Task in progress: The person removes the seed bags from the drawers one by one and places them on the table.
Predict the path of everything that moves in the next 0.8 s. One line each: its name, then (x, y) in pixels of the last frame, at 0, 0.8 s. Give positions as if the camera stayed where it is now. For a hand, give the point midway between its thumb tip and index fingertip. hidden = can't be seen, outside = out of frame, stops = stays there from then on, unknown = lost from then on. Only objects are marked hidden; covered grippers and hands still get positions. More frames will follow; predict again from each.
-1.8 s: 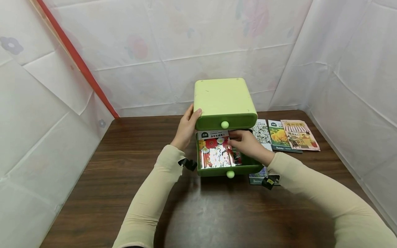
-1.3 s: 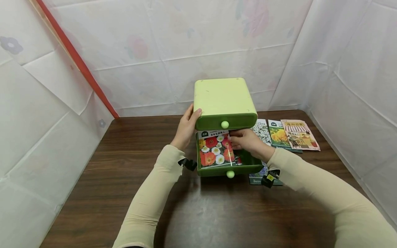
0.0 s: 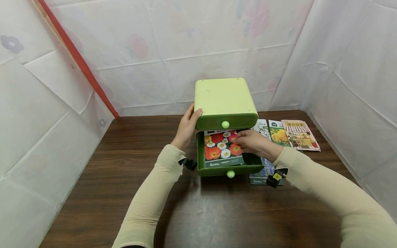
red and white poppy seed packet: (222, 147) (230, 156)
right hand: (228, 141) (234, 148)

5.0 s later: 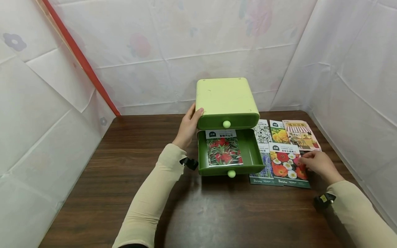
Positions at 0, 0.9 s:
right hand: (298, 160) (268, 134)

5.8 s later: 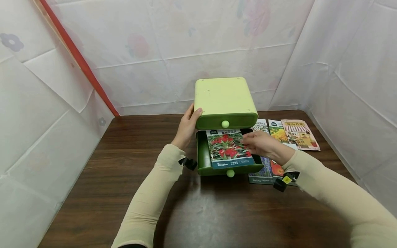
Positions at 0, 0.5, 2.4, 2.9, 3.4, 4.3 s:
red balsam flower seed packet: (229, 148) (240, 158) hidden (313, 164) stops
right hand: (237, 138) (246, 148) unknown

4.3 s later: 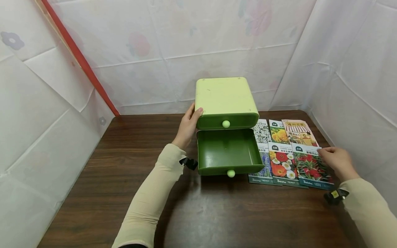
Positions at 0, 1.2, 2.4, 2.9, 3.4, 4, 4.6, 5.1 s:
green plastic drawer with round knob: (230, 154) (230, 154) (229, 154) (229, 153) (229, 151) (228, 147) (227, 141) (226, 138)
right hand: (317, 152) (253, 153) (225, 178) (223, 175) (223, 170) (221, 160) (218, 146) (218, 140)

